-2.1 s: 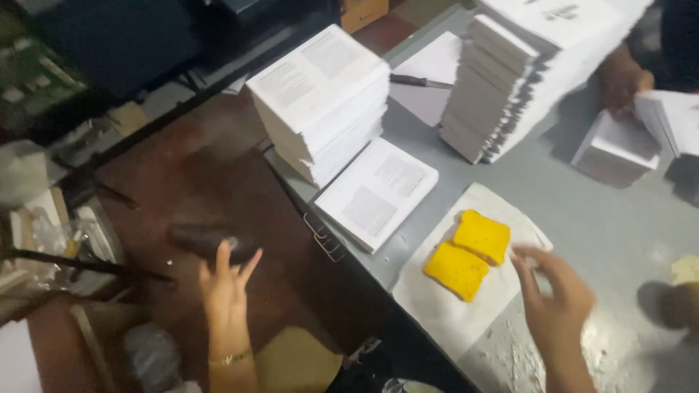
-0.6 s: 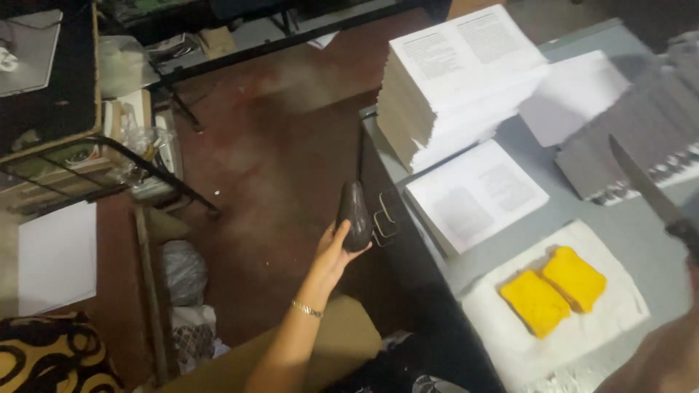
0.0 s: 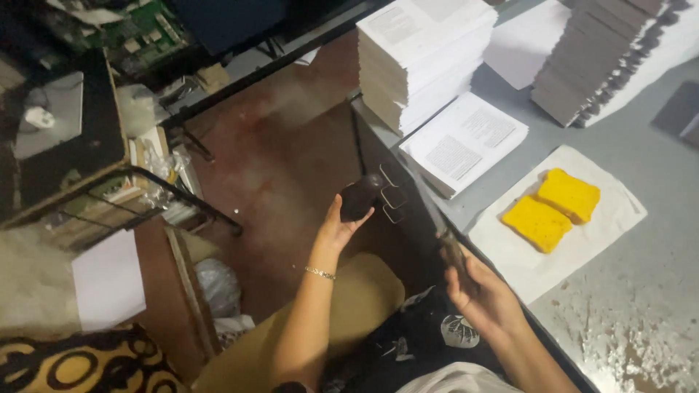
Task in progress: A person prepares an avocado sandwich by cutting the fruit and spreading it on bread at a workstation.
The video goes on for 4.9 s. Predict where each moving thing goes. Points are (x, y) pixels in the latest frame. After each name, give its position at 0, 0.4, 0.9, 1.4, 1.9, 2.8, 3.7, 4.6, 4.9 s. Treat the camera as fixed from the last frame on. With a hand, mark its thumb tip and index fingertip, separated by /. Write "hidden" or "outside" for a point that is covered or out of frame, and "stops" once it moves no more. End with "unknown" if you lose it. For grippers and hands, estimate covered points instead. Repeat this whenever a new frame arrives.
dark-skinned avocado: (360, 196) (368, 198) (365, 203) (370, 206) (375, 207) (377, 211) (364, 206) (366, 208) (358, 206)
kitchen knife with dark handle: (442, 231) (432, 213) (406, 215) (413, 216) (414, 217) (413, 216) (401, 219) (393, 207) (384, 215)
left hand: (338, 194)/(355, 186) (347, 201)/(357, 184) (348, 204)/(353, 185) (358, 209)/(359, 189) (362, 208)/(362, 189) (365, 211)/(366, 194) (349, 201)/(354, 190) (352, 206)/(358, 193) (342, 201)/(348, 191)
right hand: (466, 261)/(449, 240) (445, 254)/(450, 229) (425, 259)/(425, 232) (428, 261)/(429, 230) (426, 261)/(429, 231) (423, 267)/(428, 234) (410, 266)/(413, 233) (402, 250)/(406, 218) (397, 266)/(400, 232)

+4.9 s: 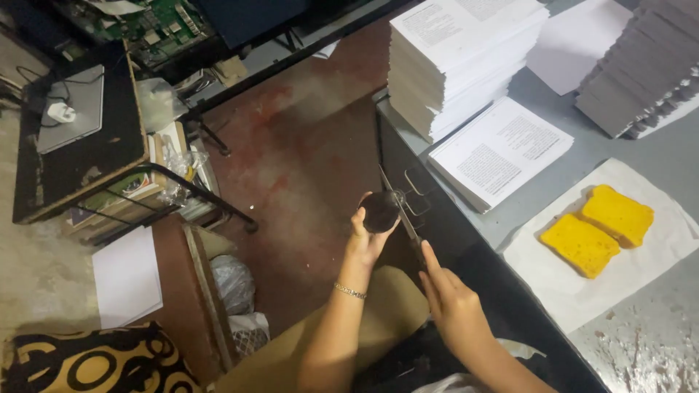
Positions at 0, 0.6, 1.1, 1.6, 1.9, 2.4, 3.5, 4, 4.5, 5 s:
dark-skinned avocado: (381, 211) (386, 209) (385, 202) (377, 201) (382, 195) (385, 208) (367, 209) (379, 204) stops
kitchen knife with dark handle: (407, 224) (402, 226) (397, 219) (397, 242) (402, 219) (403, 230) (391, 236) (410, 209) (415, 226) (412, 214)
left hand: (364, 207)/(371, 195) (365, 205)/(373, 196) (370, 194)/(386, 198) (358, 201)/(372, 193) (366, 200)/(387, 191) (368, 199)/(394, 196) (350, 196)/(372, 199) (369, 196)/(387, 194) (380, 200)/(388, 199) (350, 215)/(365, 197)
right hand: (423, 277)/(425, 242) (410, 268)/(413, 236) (403, 249)/(403, 220) (406, 287)/(409, 252) (410, 254)/(413, 221) (411, 262)/(409, 228) (405, 278)/(403, 247) (430, 236)/(424, 213) (434, 266)/(431, 242) (432, 237)/(428, 219)

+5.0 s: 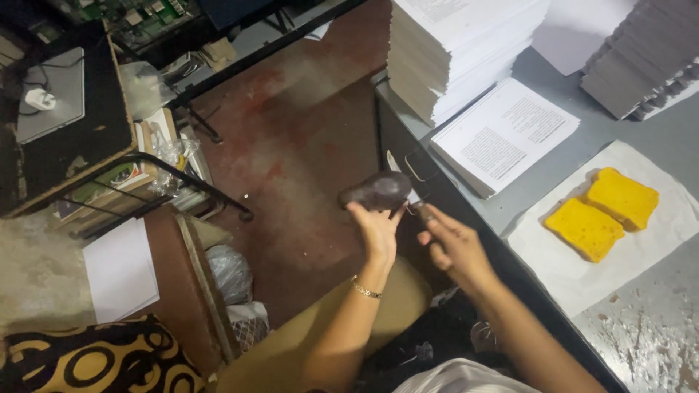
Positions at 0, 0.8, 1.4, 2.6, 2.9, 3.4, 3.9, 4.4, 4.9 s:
dark-skinned avocado: (378, 191) (401, 204) (402, 205) (370, 200) (350, 196) (341, 194) (353, 194) (376, 197) (393, 201)
kitchen knife with dark handle: (413, 200) (441, 200) (439, 205) (398, 226) (384, 246) (392, 276) (546, 289) (674, 234) (619, 246)
left hand: (350, 202)/(364, 184) (382, 195)/(406, 191) (384, 198)/(401, 188) (353, 209)/(351, 180) (336, 208)/(327, 182) (323, 204)/(334, 181) (335, 197)/(346, 175) (358, 198)/(372, 180) (369, 200)/(388, 192)
right hand: (434, 223)/(429, 205) (473, 213)/(459, 201) (464, 228)/(455, 210) (411, 263)/(412, 234) (404, 283)/(398, 253) (425, 301)/(405, 278) (546, 316)/(523, 303) (641, 264)/(658, 255) (603, 262)/(643, 253)

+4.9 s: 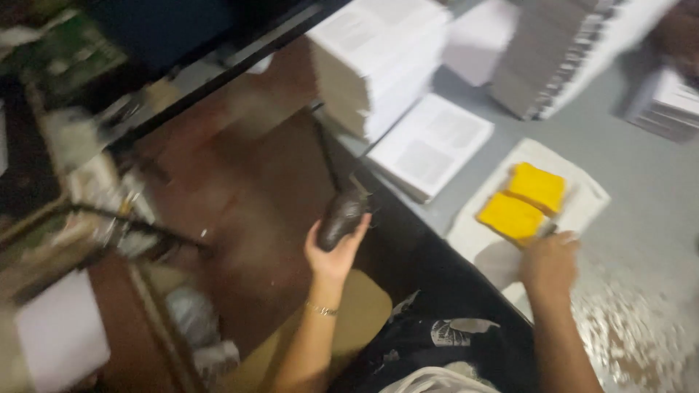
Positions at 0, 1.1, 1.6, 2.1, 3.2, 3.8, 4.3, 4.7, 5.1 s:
dark-skinned avocado: (342, 217) (378, 244) (372, 217) (376, 224) (370, 220) (372, 227) (370, 230) (424, 206) (483, 215)
avocado half with pit: hidden hidden hidden hidden hidden hidden (389, 237) (390, 234) (383, 223)
left hand: (318, 219)/(337, 209) (339, 213)/(389, 220) (368, 222)/(365, 206) (370, 222)/(367, 206) (356, 223)/(362, 214) (356, 222)/(372, 214) (366, 221)/(386, 219) (361, 217)/(385, 222) (364, 220)/(381, 210)
right hand: (540, 247)/(570, 234) (385, 262)/(376, 223) (372, 239)/(382, 205) (372, 240)/(383, 206) (368, 246)/(381, 208) (370, 249)/(380, 217) (375, 250)/(377, 216) (450, 201)/(426, 194) (507, 212)/(477, 202)

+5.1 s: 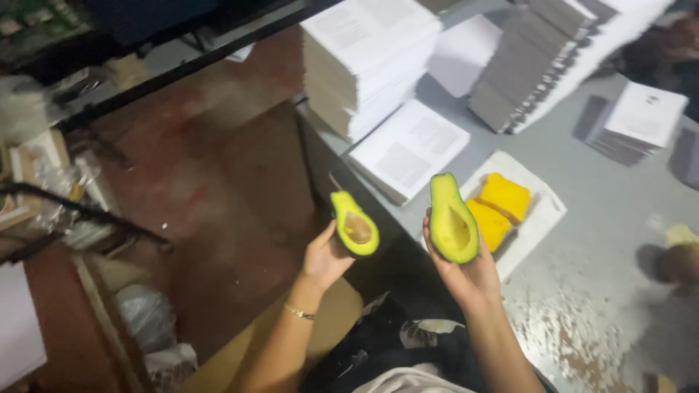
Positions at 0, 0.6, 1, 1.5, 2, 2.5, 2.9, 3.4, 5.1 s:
dark-skinned avocado: (452, 221) (622, 220) (607, 217) (608, 214) (602, 214) (605, 213) (608, 211) (582, 227) (466, 223)
avocado half with pit: (355, 225) (427, 211) (542, 165) (530, 162) (525, 163) (534, 165) (523, 168) stops
left hand: (337, 220)/(355, 212) (436, 221)/(423, 195) (557, 183)/(540, 151) (532, 178)/(523, 143) (518, 176)/(520, 148) (535, 181)/(528, 153) (488, 218)/(480, 195) (479, 280)/(484, 256) (451, 210)/(469, 210)
right hand: (475, 218)/(447, 208) (647, 232)/(626, 213) (636, 227)/(609, 210) (632, 225)/(610, 204) (624, 226)/(608, 208) (627, 224)/(610, 207) (631, 223)/(610, 205) (603, 237)/(587, 223) unknown

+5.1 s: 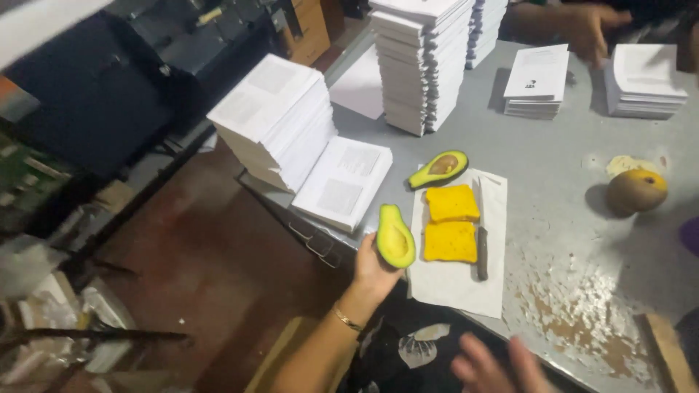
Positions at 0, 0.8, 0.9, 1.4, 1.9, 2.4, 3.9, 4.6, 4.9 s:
dark-skinned avocado: (394, 237) (392, 239) (394, 238) (396, 256) (402, 248) (414, 242) (405, 236) stops
kitchen knife with dark handle: (482, 227) (504, 229) (515, 232) (496, 263) (486, 286) (441, 261) (445, 277) (446, 298) (446, 286)
left hand: (376, 230)/(394, 224) (381, 220)/(396, 222) (382, 220)/(398, 224) (395, 237)/(418, 235) (393, 228)/(414, 221) (396, 235)/(412, 217) (388, 235)/(398, 212) stops

